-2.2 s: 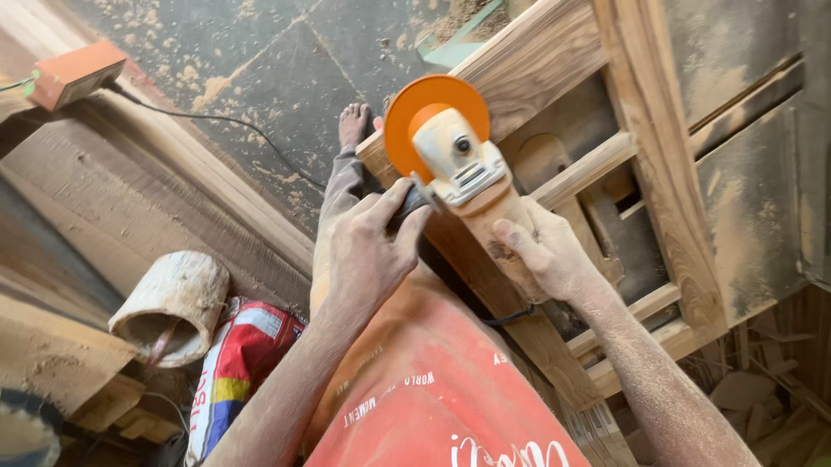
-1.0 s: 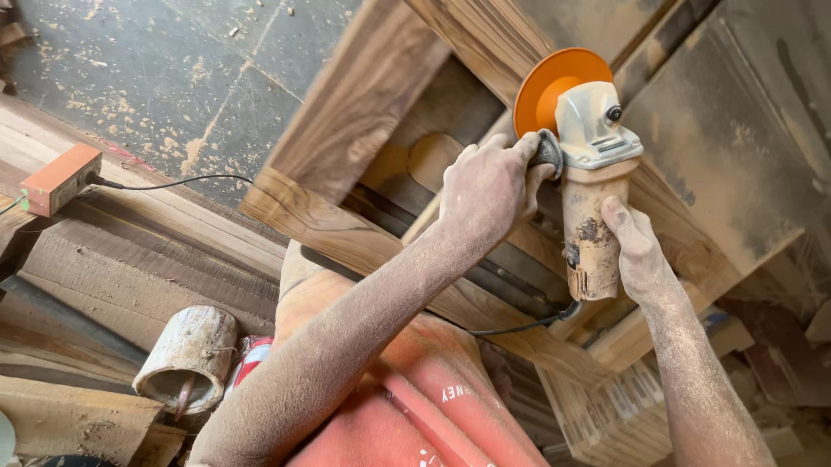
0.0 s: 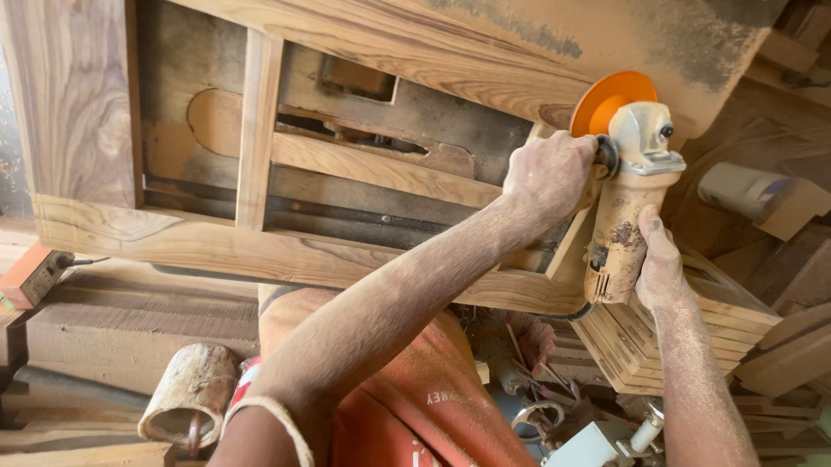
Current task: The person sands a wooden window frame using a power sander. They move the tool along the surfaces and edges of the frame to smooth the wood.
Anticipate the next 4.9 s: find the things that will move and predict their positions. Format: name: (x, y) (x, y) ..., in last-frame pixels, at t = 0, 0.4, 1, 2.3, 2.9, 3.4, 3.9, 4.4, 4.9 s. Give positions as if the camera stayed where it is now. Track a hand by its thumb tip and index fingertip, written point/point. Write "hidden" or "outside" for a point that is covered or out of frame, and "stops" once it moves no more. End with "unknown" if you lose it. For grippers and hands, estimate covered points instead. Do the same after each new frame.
power sander with orange disc: (635, 179) (636, 189) (311, 41) (285, 248) (192, 27) outside outside (89, 56) (106, 236)
left hand: (581, 176)/(575, 162) (586, 174)/(592, 164) (253, 55)/(243, 29) (241, 289)/(217, 262) (136, 40)/(107, 13) (87, 25)/(69, 2) outside (38, 94)/(33, 72) (49, 274)/(16, 249)
right hand: (650, 208)/(612, 206) (655, 207)/(624, 198) (327, 71)/(358, 103) (322, 276)/(346, 259) (187, 72)/(263, 86) (131, 33)/(209, 65) (198, 17)/(273, 55) (103, 103)/(194, 123) (148, 259)/(207, 231)

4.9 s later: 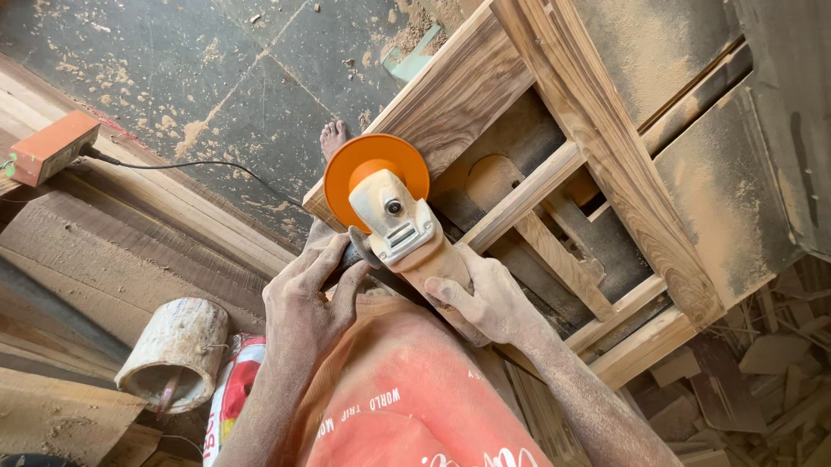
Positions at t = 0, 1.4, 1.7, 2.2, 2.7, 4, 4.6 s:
power sander with orange disc: (408, 241) (423, 242) (463, 278) (401, 227) (443, 289) (450, 314) (550, 396)
left hand: (370, 259)/(354, 227) (379, 282)/(361, 254) (422, 311)/(403, 284) (360, 274)/(340, 248) (402, 324)/(382, 297) (413, 340)/(403, 310) (533, 402)/(532, 374)
right hand: (440, 277)/(444, 258) (455, 272)/(448, 256) (489, 304)/(480, 280) (436, 257)/(432, 251) (470, 309)/(464, 288) (469, 350)/(464, 331) (545, 415)/(523, 399)

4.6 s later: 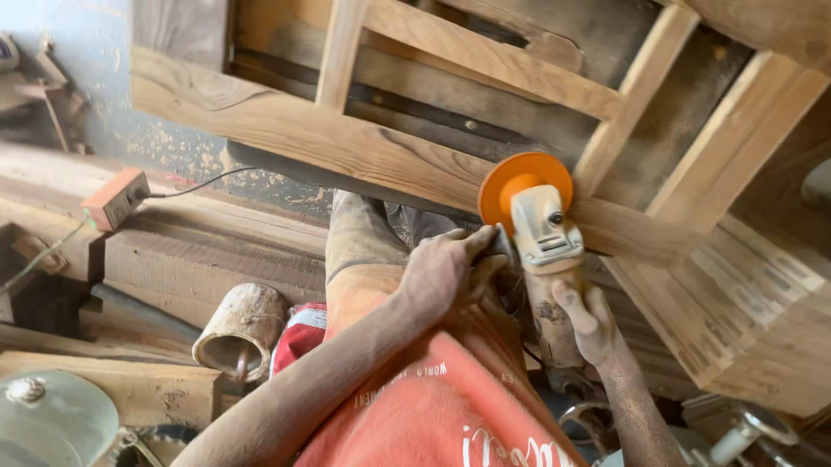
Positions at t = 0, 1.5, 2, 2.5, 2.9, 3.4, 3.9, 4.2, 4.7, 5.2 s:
power sander with orange disc: (549, 253) (418, 222) (597, 289) (646, 301) (423, 202) (370, 128) outside outside (725, 15) outside
left hand: (500, 257)/(492, 223) (364, 215)/(362, 188) (557, 278)/(557, 249) (594, 284)/(606, 265) (369, 217)/(361, 181) (306, 138)/(297, 100) outside outside (657, 10)/outside (813, 87)/(808, 57)
right hand: (559, 283)/(541, 278) (427, 258)/(421, 247) (605, 313)/(581, 296) (654, 322)/(629, 303) (449, 238)/(441, 243) (392, 156)/(407, 159) outside/(442, 31) outside (759, 36)/(695, 59) outside/(814, 126)

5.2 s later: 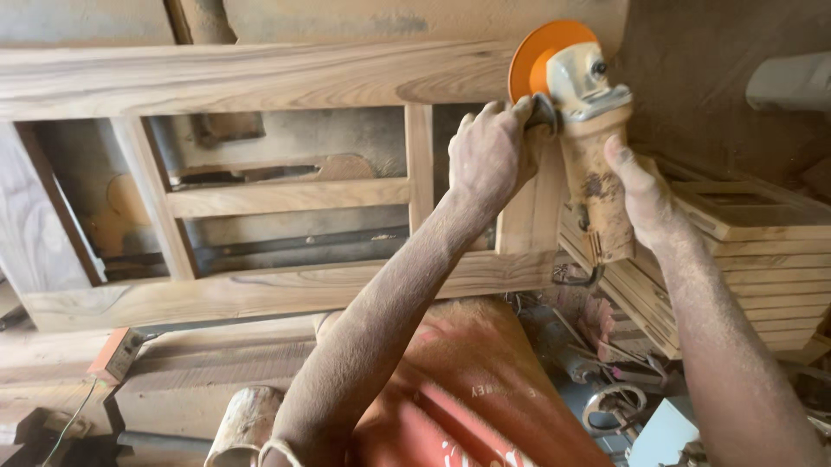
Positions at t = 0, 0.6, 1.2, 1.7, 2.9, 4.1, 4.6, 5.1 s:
power sander with orange disc: (591, 130) (599, 130) (458, 162) (454, 258) (351, 231) (437, 260) (386, 322) (275, 323)
left hand: (543, 129)/(533, 103) (545, 124)/(533, 107) (406, 166)/(396, 150) (407, 270)/(396, 243) (306, 239)/(293, 217) (393, 255)/(391, 230) (331, 350)/(329, 321) (245, 352)/(228, 334)
right hand: (622, 139)/(591, 138) (620, 144)/(592, 134) (478, 181)/(475, 186) (475, 277)/(469, 266) (366, 254)/(378, 248) (448, 288)/(443, 280) (409, 354)/(414, 347) (309, 360)/(315, 341)

